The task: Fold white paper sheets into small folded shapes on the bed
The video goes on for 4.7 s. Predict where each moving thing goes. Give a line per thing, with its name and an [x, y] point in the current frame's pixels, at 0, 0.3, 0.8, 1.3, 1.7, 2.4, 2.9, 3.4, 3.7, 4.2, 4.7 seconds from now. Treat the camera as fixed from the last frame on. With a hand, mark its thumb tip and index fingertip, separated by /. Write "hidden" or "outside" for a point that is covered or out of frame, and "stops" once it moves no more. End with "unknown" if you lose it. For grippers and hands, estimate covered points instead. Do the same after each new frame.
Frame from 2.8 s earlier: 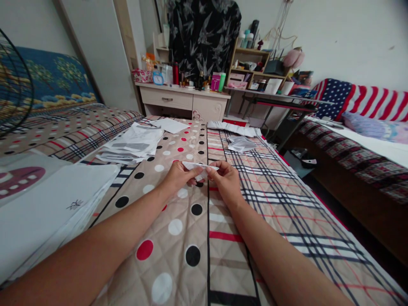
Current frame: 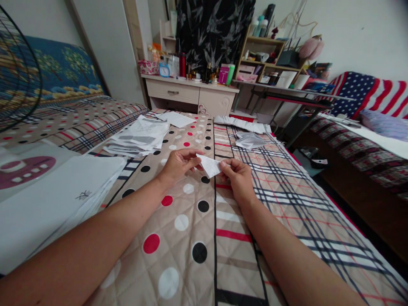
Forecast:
small folded white paper: [210, 166] [209, 167] [210, 169] [210, 170] [209, 173] [208, 177] [208, 177] [210, 172] [208, 159] [212, 168] [210, 179]
left hand: [204, 159]/[204, 154] [204, 160]/[204, 155] [204, 160]/[205, 158] [205, 163]/[205, 163] [200, 163]/[199, 171] [206, 169]/[207, 173] [207, 169]/[205, 173] [204, 165]/[196, 174] [203, 154]/[199, 159] [215, 176]/[204, 184] [211, 167]/[199, 179]
right hand: [220, 162]/[220, 168] [217, 164]/[217, 168] [213, 167]/[215, 171] [213, 168]/[213, 171] [211, 170]/[212, 173] [207, 171]/[208, 174] [213, 166]/[217, 176] [218, 163]/[222, 177] [215, 162]/[214, 165] [208, 167]/[214, 179] [214, 163]/[219, 179]

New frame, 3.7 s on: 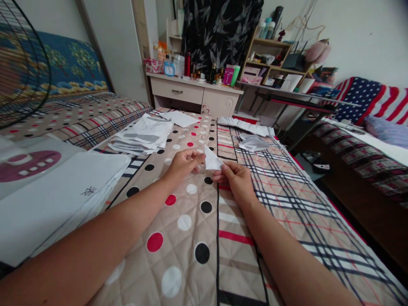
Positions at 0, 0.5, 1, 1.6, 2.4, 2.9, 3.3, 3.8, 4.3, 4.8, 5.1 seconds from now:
small folded white paper: [212, 160] [216, 169] [214, 180] [213, 167] [226, 170] [221, 171] [217, 166] [214, 163] [212, 169] [210, 174] [218, 164]
left hand: [208, 155]/[203, 160] [218, 177]/[207, 185] [215, 168]/[202, 179] [212, 158]/[202, 171] [208, 165]/[209, 163] [217, 179]/[216, 172] [217, 172]/[207, 170] [216, 169]/[212, 154] [216, 168]/[215, 164] [216, 172]/[214, 170] [217, 168]/[218, 170]
right hand: [219, 163]/[217, 166] [212, 168]/[217, 180] [218, 164]/[223, 180] [220, 162]/[217, 174] [221, 169]/[221, 172] [218, 170]/[219, 176] [227, 160]/[221, 176] [215, 168]/[217, 172] [215, 167]/[217, 177] [217, 168]/[218, 172] [229, 160]/[227, 166]

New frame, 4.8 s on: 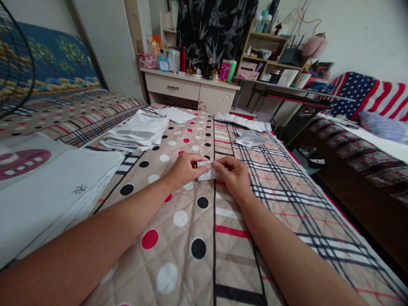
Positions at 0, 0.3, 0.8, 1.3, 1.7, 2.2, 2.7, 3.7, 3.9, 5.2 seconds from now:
small folded white paper: [207, 170] [214, 160] [203, 165] [201, 155] [202, 160] [207, 151] [203, 157] [206, 159] [204, 164] [215, 161]
left hand: [212, 168]/[211, 166] [213, 163]/[214, 165] [203, 155]/[201, 157] [217, 161]/[208, 159] [199, 143]/[193, 163] [217, 156]/[206, 165] [215, 154]/[206, 161] [209, 151]/[203, 161] [212, 155]/[204, 164] [212, 158]/[218, 157]
right hand: [213, 163]/[214, 168] [225, 155]/[223, 161] [211, 172]/[215, 181] [209, 168]/[209, 178] [207, 170]/[210, 182] [211, 163]/[210, 174] [208, 170]/[209, 180] [206, 162]/[207, 176] [210, 158]/[215, 172] [215, 160]/[216, 162]

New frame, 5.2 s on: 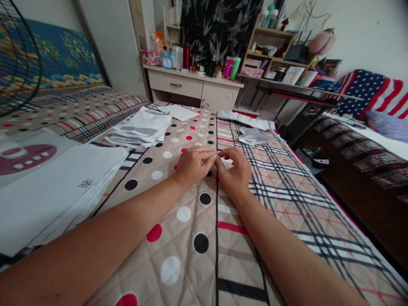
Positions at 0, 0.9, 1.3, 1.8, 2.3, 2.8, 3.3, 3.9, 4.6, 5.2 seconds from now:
small folded white paper: [218, 158] [213, 159] [214, 160] [213, 159] [212, 159] [213, 162] [208, 162] [210, 163] [213, 162] [215, 163]
left hand: [215, 156]/[221, 155] [196, 152]/[204, 150] [207, 166]/[206, 161] [208, 167]/[204, 163] [208, 162]/[203, 162] [197, 162]/[214, 159] [198, 163]/[212, 154] [200, 166]/[215, 161] [204, 166]/[211, 163] [208, 165]/[211, 165]
right hand: [218, 158]/[219, 159] [230, 157]/[227, 153] [228, 160]/[221, 156] [224, 168]/[218, 168] [224, 165]/[217, 166] [225, 164]/[217, 156] [219, 167]/[215, 167] [220, 168]/[215, 168] [219, 170]/[214, 162] [215, 168]/[213, 160]

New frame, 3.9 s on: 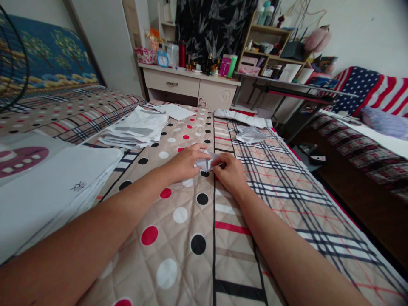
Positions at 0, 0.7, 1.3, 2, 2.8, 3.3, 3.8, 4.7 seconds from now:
left hand: [197, 166]/[212, 160] [201, 165]/[208, 163] [205, 165]/[208, 165] [211, 167]/[212, 150] [205, 168]/[205, 164] [206, 164]/[200, 166] [205, 163]/[200, 163] [202, 163]/[200, 163]
right hand: [217, 167]/[212, 167] [216, 169]/[212, 161] [212, 167]/[210, 159] [212, 164]/[213, 164] [216, 163]/[213, 163] [213, 162]/[215, 166] [215, 165]/[219, 169] [212, 164]/[222, 168]

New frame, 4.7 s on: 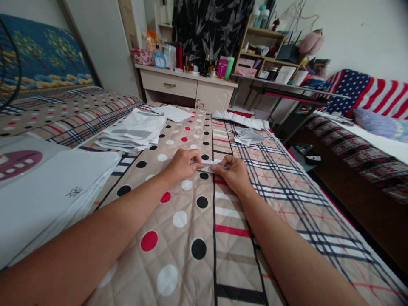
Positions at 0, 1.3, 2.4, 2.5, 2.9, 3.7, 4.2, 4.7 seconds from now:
small folded white paper: [209, 165] [204, 156] [205, 154] [205, 154] [204, 155] [210, 159] [209, 159] [210, 162]
left hand: [201, 165]/[199, 166] [215, 164]/[206, 156] [205, 153]/[199, 150] [206, 153]/[199, 150] [200, 148]/[194, 139] [206, 157]/[204, 157] [206, 159]/[204, 159] [207, 161]/[205, 161]
right hand: [211, 167]/[220, 170] [213, 160]/[213, 163] [212, 160]/[219, 153] [212, 160]/[219, 153] [217, 156]/[218, 155] [221, 158]/[220, 160] [214, 159]/[214, 160] [216, 161]/[215, 165]

